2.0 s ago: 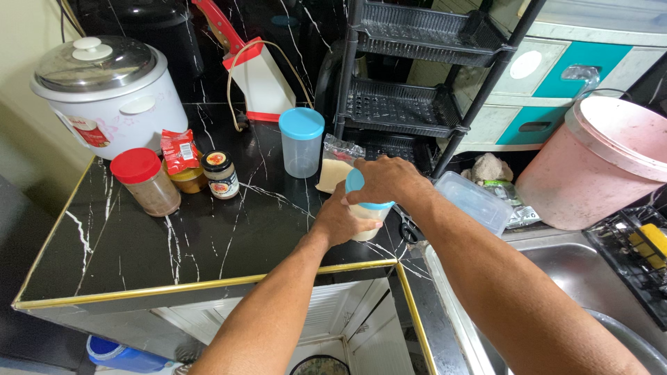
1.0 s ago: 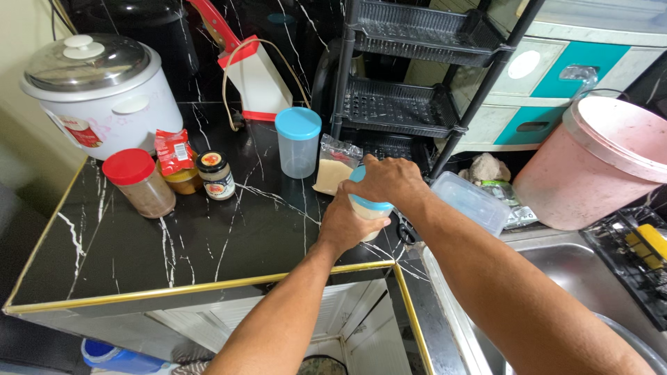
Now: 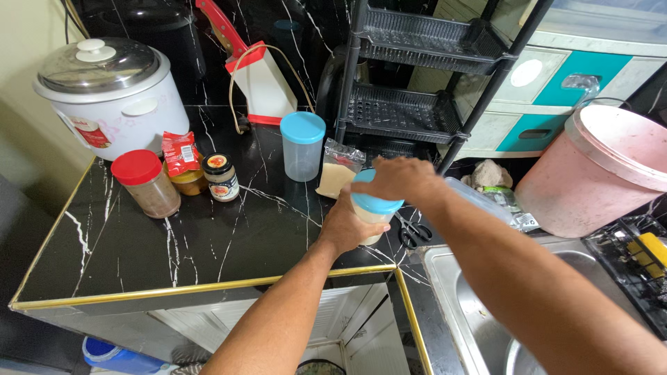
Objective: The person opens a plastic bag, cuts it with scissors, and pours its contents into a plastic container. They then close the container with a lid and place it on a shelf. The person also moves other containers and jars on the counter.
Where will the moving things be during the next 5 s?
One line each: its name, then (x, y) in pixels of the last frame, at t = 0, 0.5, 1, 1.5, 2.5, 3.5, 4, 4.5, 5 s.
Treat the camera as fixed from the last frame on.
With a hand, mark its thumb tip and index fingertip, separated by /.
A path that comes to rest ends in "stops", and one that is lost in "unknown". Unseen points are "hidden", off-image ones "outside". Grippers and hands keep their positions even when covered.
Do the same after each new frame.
blue round lid: (375, 194) (376, 194) (374, 193) (368, 196) (367, 194) (394, 156) (312, 140) (276, 193) (253, 200)
clear plastic bag of beige powder: (339, 171) (339, 171) (339, 171) (339, 171) (339, 171) (339, 171) (339, 171) (325, 168) (322, 162)
left hand: (388, 229)/(363, 185) (387, 231)/(361, 188) (387, 230)/(361, 186) (388, 235)/(360, 187) (386, 232)/(361, 187) (375, 216)/(346, 155) (326, 168)/(309, 109) (281, 221)/(271, 177) (290, 172)/(270, 136)
right hand: (350, 190)/(381, 166) (356, 198)/(373, 156) (365, 213)/(362, 163) (361, 185)/(365, 171) (345, 190)/(378, 165) (380, 160)/(394, 123) (321, 117)/(304, 123) (306, 168)/(314, 164) (332, 152)/(338, 147)

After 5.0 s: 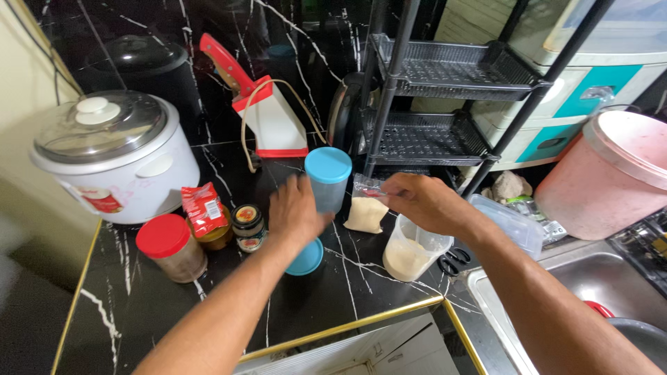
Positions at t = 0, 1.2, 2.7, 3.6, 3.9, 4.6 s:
clear plastic bag of beige powder: (367, 206) (363, 205) (398, 183) (395, 195) (387, 199) (387, 209)
left hand: (330, 217)/(304, 181) (370, 225)/(357, 203) (409, 220)/(397, 189) (385, 221)/(385, 199) (379, 222)/(376, 205) (379, 226)/(369, 203)
right hand: (385, 200)/(384, 191) (412, 203)/(411, 197) (416, 194)/(406, 194) (447, 192)/(439, 181) (433, 180)/(428, 178) (440, 193)/(436, 192)

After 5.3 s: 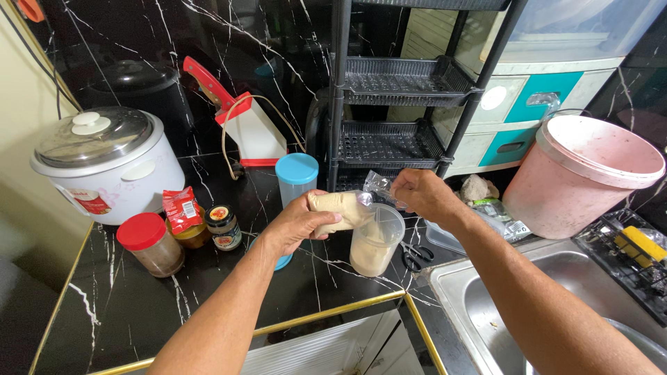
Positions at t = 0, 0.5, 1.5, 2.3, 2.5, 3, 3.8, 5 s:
clear plastic bag of beige powder: (345, 208) (350, 210) (352, 209) (336, 204) (336, 198) (326, 185) (323, 205) (321, 207)
left hand: (340, 217)/(335, 201) (347, 213)/(343, 203) (343, 214)/(340, 201) (317, 207)/(331, 196) (310, 197)/(333, 193) (297, 184)/(323, 177) (314, 211)/(313, 205) (308, 203)/(307, 203)
right hand: (395, 193)/(393, 193) (399, 195)/(399, 195) (400, 180)/(396, 179) (355, 165)/(355, 161) (332, 160)/(334, 153) (327, 174)/(344, 163) (330, 190)/(327, 189) (341, 196)/(340, 190)

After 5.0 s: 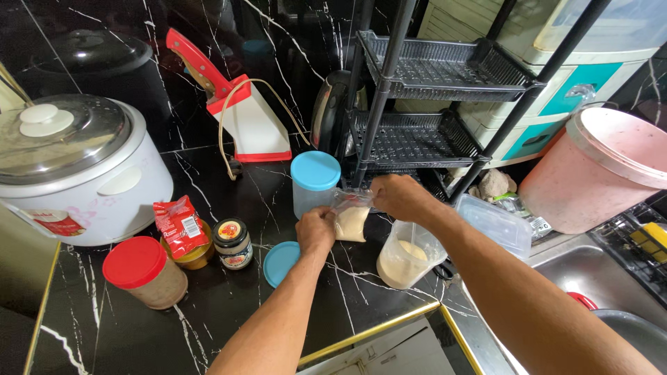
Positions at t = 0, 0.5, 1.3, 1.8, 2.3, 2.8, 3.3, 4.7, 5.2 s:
clear plastic bag of beige powder: (351, 216) (353, 214) (376, 217) stops
clear plastic container with beige powder: (409, 254) (409, 254) (414, 257) (420, 257) (421, 258) (424, 259) (428, 260) (439, 269) (449, 272)
clear plastic spoon: (413, 235) (413, 235) (420, 243) (431, 245) (429, 246) (427, 247) (428, 238) (425, 247) (431, 240)
left hand: (334, 210)/(330, 208) (337, 219)/(330, 210) (403, 233)/(399, 229) stops
right hand: (376, 204)/(374, 196) (417, 203)/(418, 203) (419, 226)/(428, 221) (429, 222)/(433, 221) (429, 230)/(428, 228) (424, 236)/(424, 235) (434, 212)/(435, 224) (414, 228)/(413, 229) (442, 206)/(437, 218)

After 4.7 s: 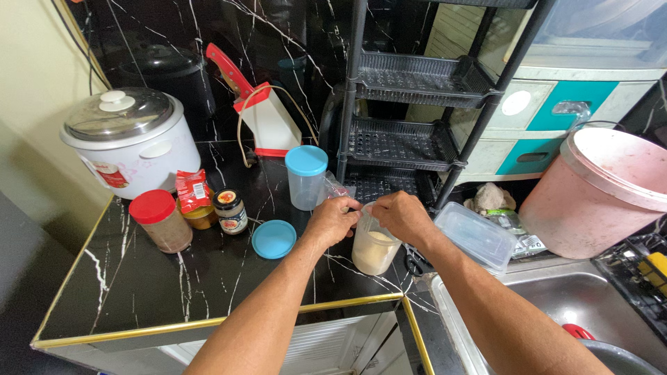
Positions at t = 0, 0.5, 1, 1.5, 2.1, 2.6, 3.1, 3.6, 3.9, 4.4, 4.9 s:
clear plastic spoon: (375, 226) (381, 221) (389, 214) (397, 211) (393, 221) (393, 224) (388, 221) stops
left hand: (359, 214)/(360, 210) (360, 216)/(360, 211) (365, 220)/(364, 214) (375, 231)/(379, 222) (380, 207)/(379, 207) (378, 206)/(374, 208) (376, 203)/(372, 205) (397, 204)/(394, 206) (444, 207)/(440, 206) (506, 230)/(496, 230) (530, 225)/(505, 229)
right hand: (369, 210)/(372, 213) (398, 194)/(395, 205) (421, 186)/(417, 200) (429, 183)/(424, 198) (410, 196)/(409, 208) (398, 205)/(403, 204) (394, 201)/(392, 202) (405, 203)/(405, 211) (456, 208)/(453, 213) (533, 238)/(536, 239) (566, 217)/(568, 224)

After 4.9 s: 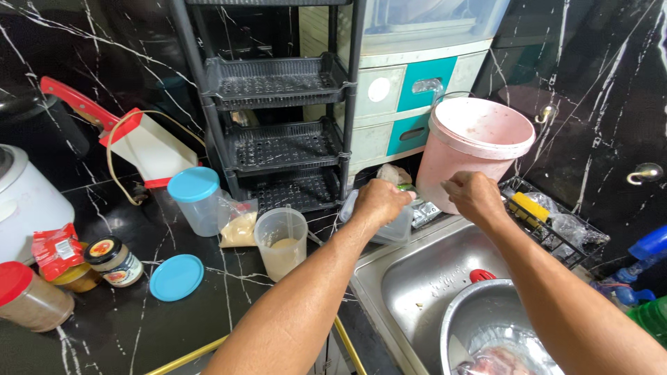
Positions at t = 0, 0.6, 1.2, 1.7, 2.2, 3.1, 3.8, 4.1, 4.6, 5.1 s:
clear plastic container with beige powder: (281, 244) (281, 244) (281, 244) (281, 244) (281, 244) (264, 246) (268, 250) stops
clear plastic spoon: (289, 228) (289, 228) (289, 228) (289, 228) (289, 228) (278, 236) (274, 233) (272, 231) (276, 233) (284, 231)
left hand: (414, 197)/(398, 206) (434, 209)/(419, 211) (397, 158)/(408, 175) (290, 172)/(287, 170) (252, 215)/(249, 202) (267, 257)/(273, 208) (275, 262)/(275, 210) (267, 260)/(266, 208) (238, 254)/(234, 222) (206, 256)/(199, 242)
right hand: (443, 182)/(448, 188) (433, 185)/(444, 191) (395, 186)/(402, 156) (320, 208)/(334, 209) (292, 212)/(303, 193) (275, 217)/(288, 218) (278, 223)/(288, 224) (275, 207)/(284, 211) (281, 209)/(292, 214) (278, 204)/(294, 202)

